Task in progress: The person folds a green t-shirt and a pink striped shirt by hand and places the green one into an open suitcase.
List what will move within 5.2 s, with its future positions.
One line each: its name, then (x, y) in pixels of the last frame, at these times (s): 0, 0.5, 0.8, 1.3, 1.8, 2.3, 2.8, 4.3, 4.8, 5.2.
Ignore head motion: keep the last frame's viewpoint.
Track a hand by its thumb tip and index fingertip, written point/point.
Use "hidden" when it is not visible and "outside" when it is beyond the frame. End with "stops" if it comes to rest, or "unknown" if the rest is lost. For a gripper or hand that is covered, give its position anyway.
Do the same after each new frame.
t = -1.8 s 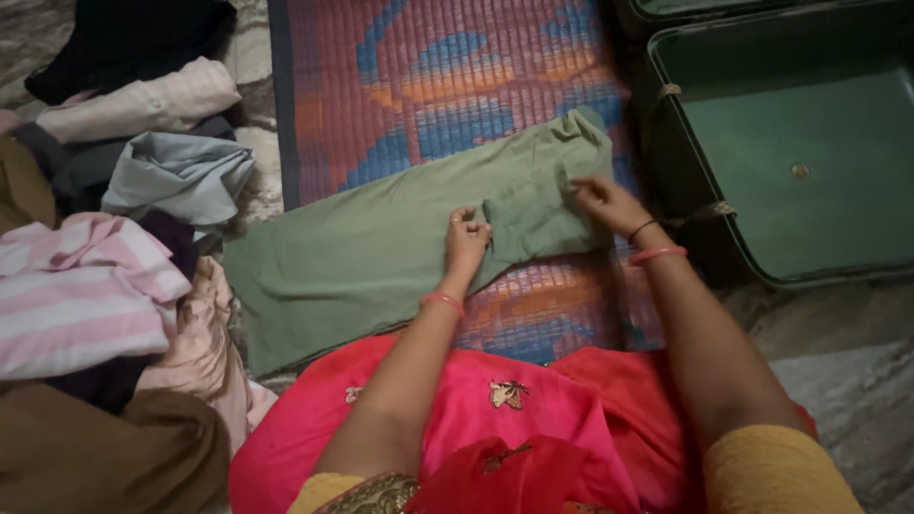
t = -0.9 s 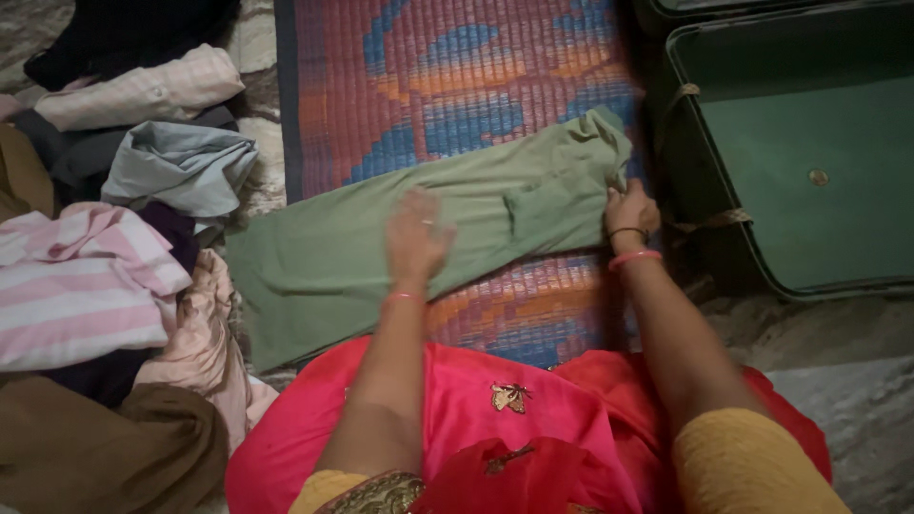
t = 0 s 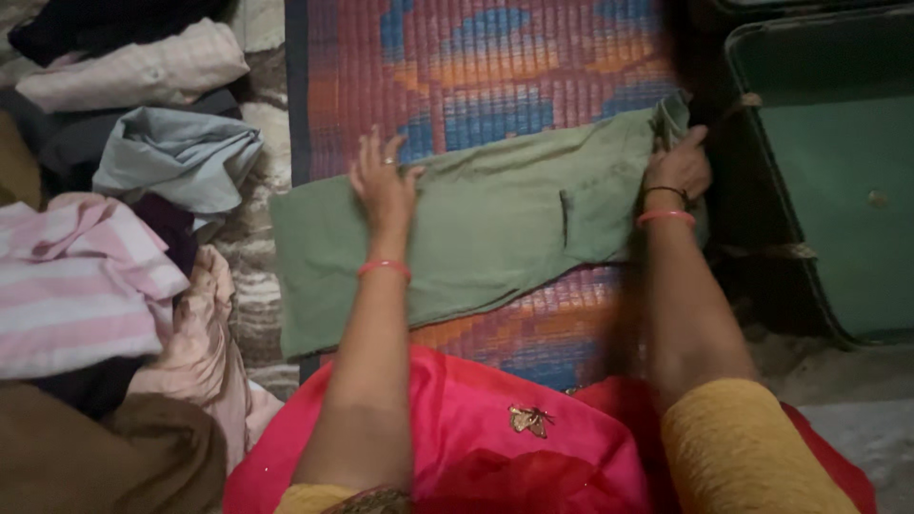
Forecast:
green t-shirt: (478, 223) (480, 232) (481, 229) (483, 226) (481, 228) (481, 228) (481, 228) (476, 228) (395, 245) (391, 252)
left hand: (415, 172)/(398, 148) (272, 230)/(248, 229) (285, 208)/(279, 229) (318, 198)/(301, 186) (408, 236)/(384, 209) (446, 231)/(441, 201) (493, 210)/(494, 180) (427, 211)/(421, 194) (298, 228)/(343, 214) (341, 224)/(348, 218)
right hand: (661, 152)/(695, 139) (488, 228)/(509, 183) (492, 230)/(510, 185) (522, 204)/(536, 172) (505, 224)/(530, 184) (466, 237)/(473, 196) (475, 213)/(483, 175) (632, 203)/(664, 185) (402, 262)/(413, 207) (502, 206)/(522, 199)

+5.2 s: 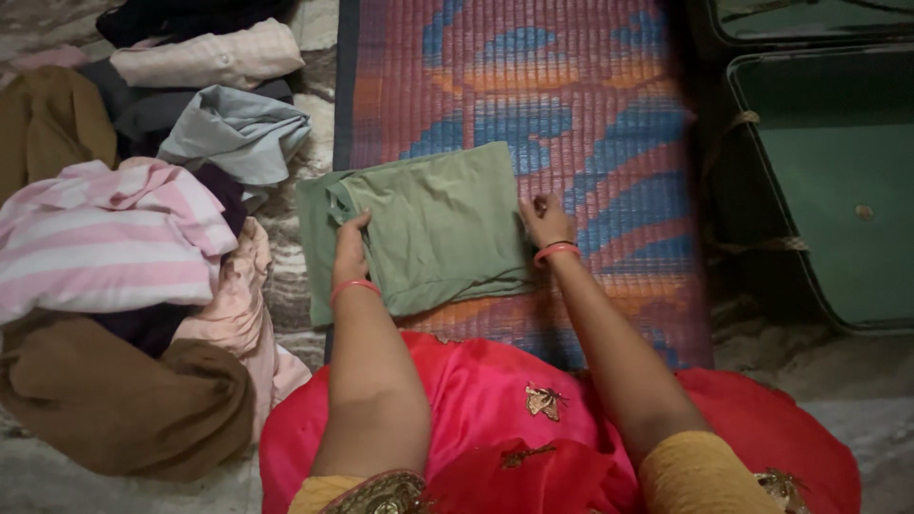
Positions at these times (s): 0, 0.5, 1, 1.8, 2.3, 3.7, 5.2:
green t-shirt: (421, 233) (480, 227) (505, 211) (501, 214) (494, 214) (516, 213) (495, 212)
left hand: (368, 209)/(373, 204) (438, 217)/(439, 214) (440, 187)/(439, 189) (442, 185)/(416, 176) (402, 182)/(392, 168) (435, 196)/(423, 186) (437, 182)/(427, 156)
right hand: (525, 201)/(544, 196) (583, 192)/(596, 182) (493, 315)/(491, 279) (486, 294)/(485, 279) (447, 301)/(449, 293) (617, 191)/(647, 178) (494, 240)/(495, 223)

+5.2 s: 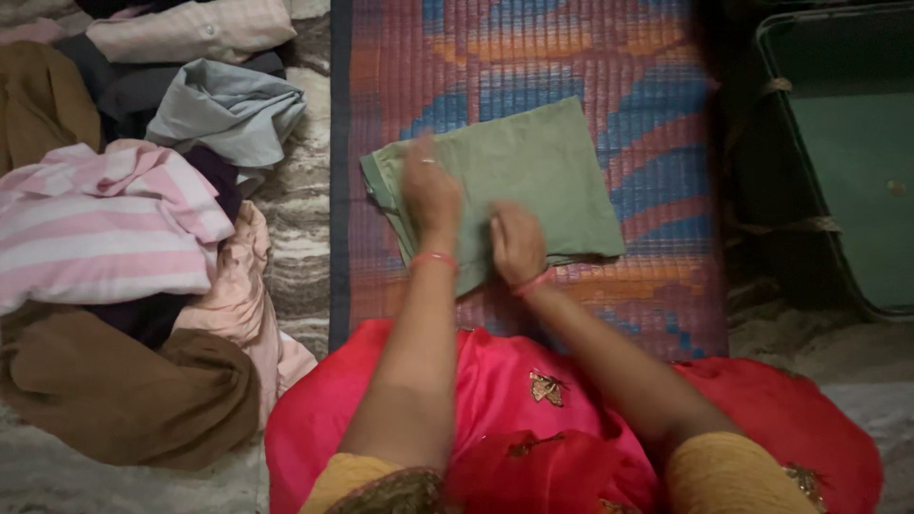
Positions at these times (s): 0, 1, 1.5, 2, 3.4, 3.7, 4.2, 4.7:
green t-shirt: (496, 194) (485, 209) (495, 203) (486, 209) (497, 212) stops
left hand: (435, 164)/(425, 137) (420, 169)/(401, 137) (469, 177)/(456, 145) (369, 198)/(330, 189) (444, 218)/(422, 190) (451, 221)/(435, 190) (438, 211)/(420, 183) (506, 230)/(501, 193)
right hand: (495, 223)/(495, 205) (501, 183)/(531, 139) (473, 182)/(487, 137) (582, 169)/(612, 144) (533, 224)/(569, 184) (539, 213)/(572, 179) (555, 211)/(593, 180) (485, 225)/(489, 190)

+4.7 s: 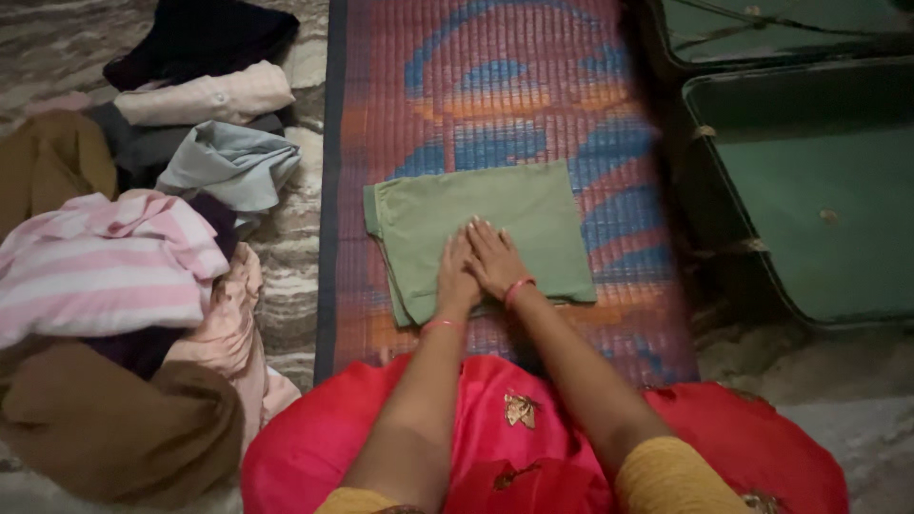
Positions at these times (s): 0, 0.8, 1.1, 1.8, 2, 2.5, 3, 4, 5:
green t-shirt: (481, 240) (481, 240) (481, 240) (479, 235) (479, 234) (452, 241) (427, 246) (411, 248) (416, 251)
left hand: (488, 264)/(482, 230) (411, 219)/(383, 191) (484, 253)/(474, 217) (429, 221)/(423, 205) (425, 216)/(433, 210) (404, 210)/(421, 213) (405, 229)/(406, 221) (370, 231)/(351, 211) (428, 229)/(411, 201)
right hand: (468, 260)/(471, 227) (556, 212)/(596, 183) (478, 240)/(497, 207) (577, 231)/(603, 228) (567, 247)/(599, 238) (495, 238)/(496, 193) (401, 312)/(412, 262) (388, 335)/(379, 307) (468, 175)/(488, 158)

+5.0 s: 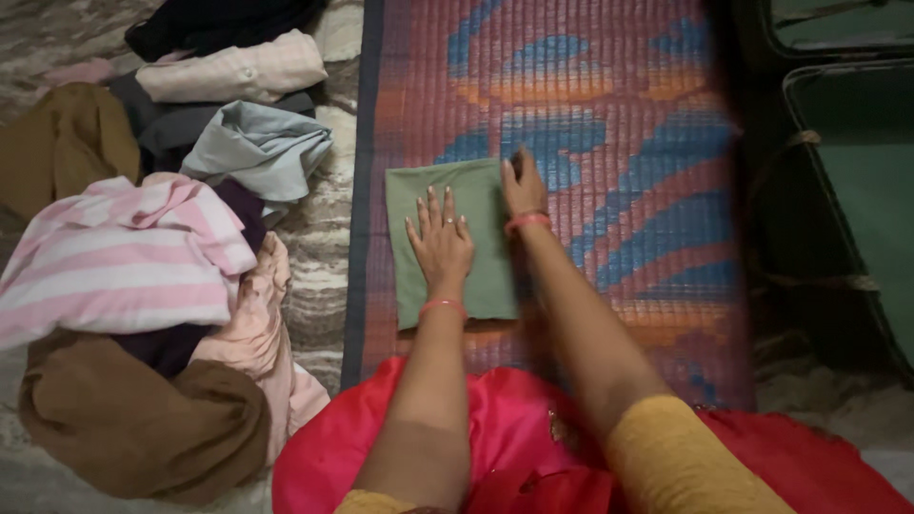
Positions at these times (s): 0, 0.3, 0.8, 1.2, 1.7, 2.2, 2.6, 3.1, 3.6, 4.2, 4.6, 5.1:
green t-shirt: (451, 243) (446, 239) (499, 257) (505, 247) (505, 250) (505, 250) (505, 250) (505, 250) (502, 251) (520, 271) (568, 254) (798, 217)
left hand: (462, 218)/(445, 188) (460, 214)/(441, 185) (577, 308)/(552, 267) (479, 223)/(465, 194) (481, 225)/(464, 195) (429, 237)/(406, 215) (498, 242)/(489, 205) (455, 229)/(432, 202) (439, 246)/(413, 234) (462, 248)/(441, 257) (492, 212)/(476, 212) (671, 129)/(641, 124)
right hand: (506, 161)/(528, 143) (487, 266)/(514, 236) (529, 194)/(509, 179) (480, 231)/(492, 193) (531, 223)/(555, 190) (553, 248)/(590, 212) (492, 234)/(500, 197) (530, 216)/(576, 182) (576, 237)/(584, 227) (570, 242)/(565, 239) (628, 225)/(619, 217) (881, 215)/(853, 205)

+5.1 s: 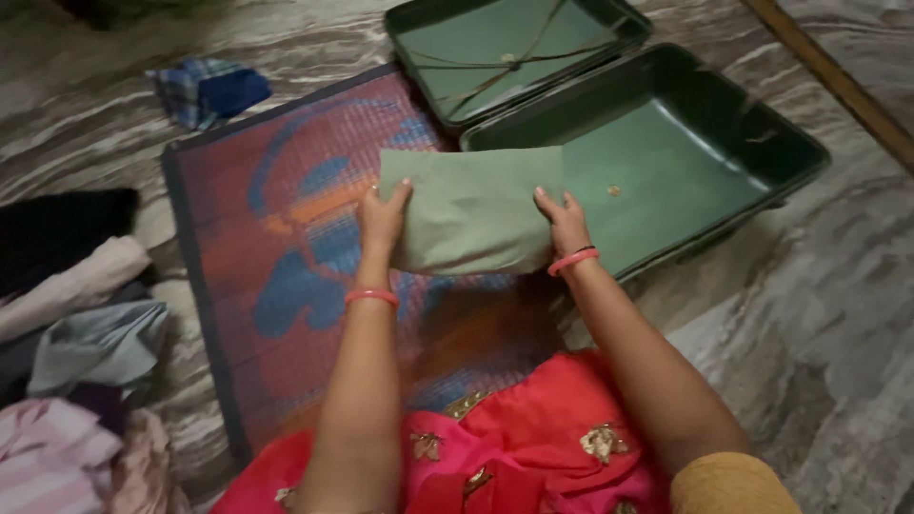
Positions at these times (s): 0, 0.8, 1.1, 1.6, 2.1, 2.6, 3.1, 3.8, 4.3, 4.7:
green t-shirt: (471, 208) (550, 234) (553, 248) (544, 253) (536, 232) (520, 233) (515, 239) (512, 244) stops
left hand: (407, 182)/(396, 184) (506, 191)/(486, 177) (508, 213)/(498, 199) (511, 211)/(500, 197) (517, 182)/(510, 169) (503, 184)/(512, 181) (524, 247)/(518, 228) (533, 319)/(525, 280) (540, 343)/(543, 314) (538, 324)/(540, 304)
right hand: (540, 188)/(538, 187) (608, 225)/(603, 222) (606, 243)/(601, 245) (591, 250)/(603, 257) (566, 275)/(568, 270) (545, 282)/(547, 279) (561, 265)/(584, 240) (490, 245)/(485, 214) (471, 249)/(464, 218) (484, 242)/(487, 210)

